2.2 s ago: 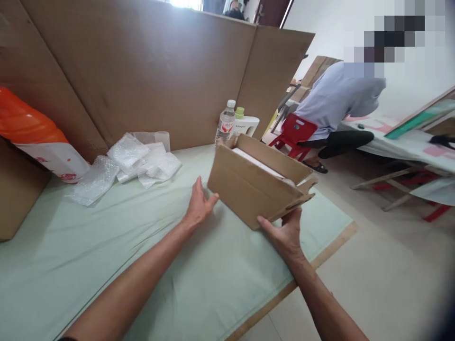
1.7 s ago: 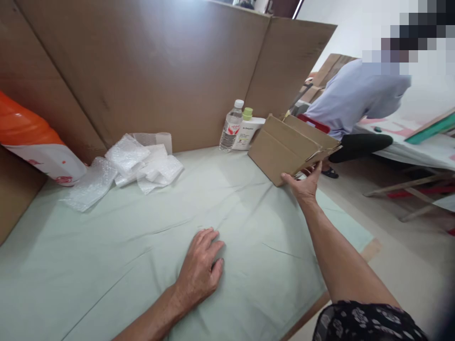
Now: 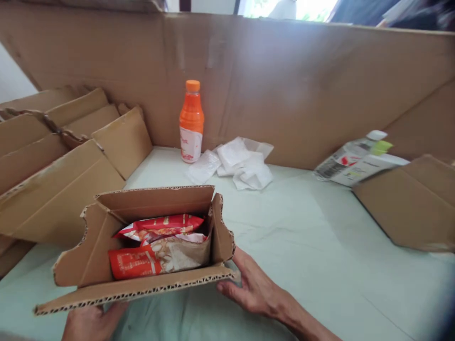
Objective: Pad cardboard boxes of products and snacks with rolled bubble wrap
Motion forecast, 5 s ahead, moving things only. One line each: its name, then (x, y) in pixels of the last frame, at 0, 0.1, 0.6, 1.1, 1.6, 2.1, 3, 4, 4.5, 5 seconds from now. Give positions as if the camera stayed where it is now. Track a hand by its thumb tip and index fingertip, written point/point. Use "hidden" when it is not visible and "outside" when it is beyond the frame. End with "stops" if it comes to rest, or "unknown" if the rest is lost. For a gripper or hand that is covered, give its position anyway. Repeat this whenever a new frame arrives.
cardboard box with red and beige snack bags: (146, 251) (180, 232) (241, 202) (239, 200) (233, 204) (251, 185) stops
bubble wrap sheet: (252, 175) (252, 175) (252, 175) (277, 154) (321, 229) (321, 229) (273, 281) (237, 291) (235, 272) (236, 276)
left hand: (131, 281)/(122, 265) (153, 262)/(146, 248) (195, 229)/(190, 221) (195, 227)/(190, 222) (198, 228)/(190, 216) (214, 204)/(206, 191) (237, 288)/(251, 281) outside (219, 298)/(224, 281) (218, 312)/(228, 291)
right hand: (223, 282)/(215, 242) (234, 270)/(229, 243) (272, 184)/(265, 178) (307, 146)/(301, 145) (339, 240)/(332, 231) (271, 216)/(268, 203) (265, 271)/(255, 258) (277, 323)/(252, 291) (264, 303)/(257, 289) (246, 307)/(236, 295)

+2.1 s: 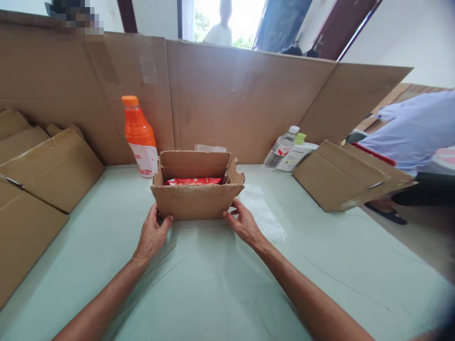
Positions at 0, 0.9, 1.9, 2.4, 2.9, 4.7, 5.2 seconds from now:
cardboard box with red and beige snack bags: (197, 189) (195, 189) (195, 189) (195, 189) (195, 189) (181, 241) (183, 249)
bubble wrap sheet: (264, 214) (228, 278) (198, 301) (193, 282) (194, 286) (242, 210) (157, 271)
left hand: (172, 216)/(165, 204) (201, 297)/(213, 284) outside (183, 317)/(189, 294) (182, 333)/(189, 305) (142, 297)/(167, 288) (145, 322)/(166, 312)
right hand: (227, 213)/(224, 201) (226, 269)/(217, 259) (242, 317)/(216, 294) (225, 303)/(217, 291) (211, 314)/(200, 306) (251, 220)/(245, 204) (168, 256)/(176, 268)

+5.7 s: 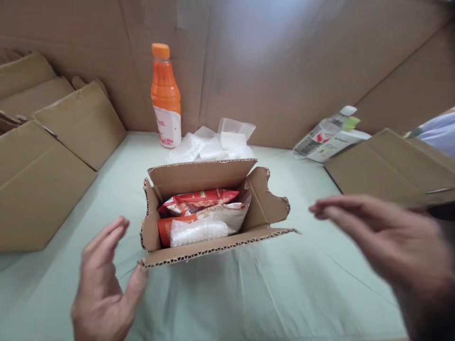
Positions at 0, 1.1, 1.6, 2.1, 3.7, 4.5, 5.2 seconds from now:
cardboard box with red and beige snack bags: (210, 216) outside outside outside hidden (451, 242) (451, 242)
cardboard box with two red snack bags: (39, 188) hidden hidden hidden (150, 227) (186, 166) (186, 166)
left hand: (145, 257)/(128, 230) (339, 235)/(345, 222) (373, 275)/(374, 242) (330, 302)/(346, 287) unknown

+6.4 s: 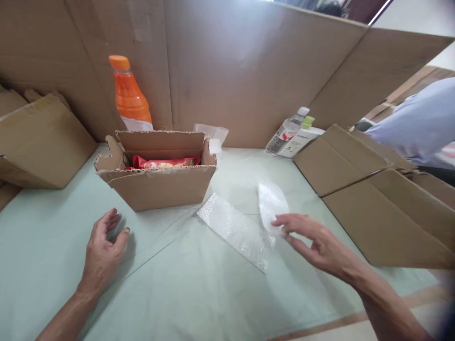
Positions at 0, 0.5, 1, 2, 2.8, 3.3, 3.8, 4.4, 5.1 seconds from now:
cardboard box with two red snack bags: (160, 173) (162, 172) (185, 150) stops
long bubble wrap sheet: (235, 231) (235, 231) (235, 231) (200, 236) (198, 245) (183, 286) (114, 290) (195, 265) (195, 263)
bubble wrap sheet: (273, 208) (279, 226) (279, 226) (279, 226) (263, 215) (216, 224) (195, 232) (193, 200) (193, 200)
left hand: (128, 226)/(115, 209) (141, 203)/(132, 189) (157, 174)/(150, 162) (178, 255)/(181, 233) (171, 282)/(190, 278) (169, 267)/(167, 268) (90, 295)/(82, 276) (184, 267)/(184, 246) (148, 308)/(184, 291)
right hand: (286, 239)/(283, 239) (207, 202)/(205, 181) (217, 179)/(215, 167) (201, 213)/(199, 203) (260, 237)/(249, 229) (224, 222)/(216, 215) (188, 237)/(183, 225) (204, 220)/(201, 205) (233, 277)/(208, 270)

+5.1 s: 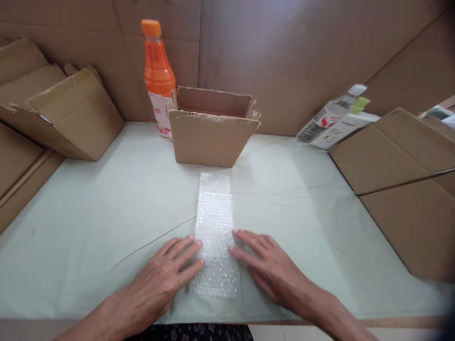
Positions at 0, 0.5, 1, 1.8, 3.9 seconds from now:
cardboard box with two red snack bags: (212, 128) (212, 128) (212, 128) (212, 128) (204, 210)
long bubble wrap sheet: (215, 242) (215, 226) (215, 221) (208, 224) hidden
bubble wrap sheet: (215, 183) (213, 195) (214, 196) (208, 206) hidden
left hand: (171, 272)/(204, 263) (201, 234)/(208, 227) (201, 240)/(205, 218) (196, 247)/(205, 231) (145, 237)/(164, 234)
right hand: (252, 260)/(228, 250) (241, 239)/(237, 233) (227, 243)/(217, 241) (220, 238)/(211, 234) unknown

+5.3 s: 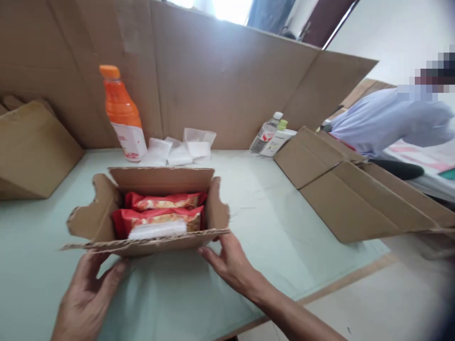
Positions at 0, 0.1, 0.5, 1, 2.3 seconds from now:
cardboard box with two red snack bags: (153, 216) (138, 211) (241, 198) (237, 191) (296, 160)
long bubble wrap sheet: (158, 230) (146, 224) (189, 207) (229, 191) hidden
bubble wrap sheet: (158, 230) (146, 224) (189, 207) (229, 191) hidden
left hand: (119, 256)/(108, 239) (116, 249)/(106, 234) (200, 208)/(192, 194) (224, 216)/(208, 200) (255, 227)/(262, 222)

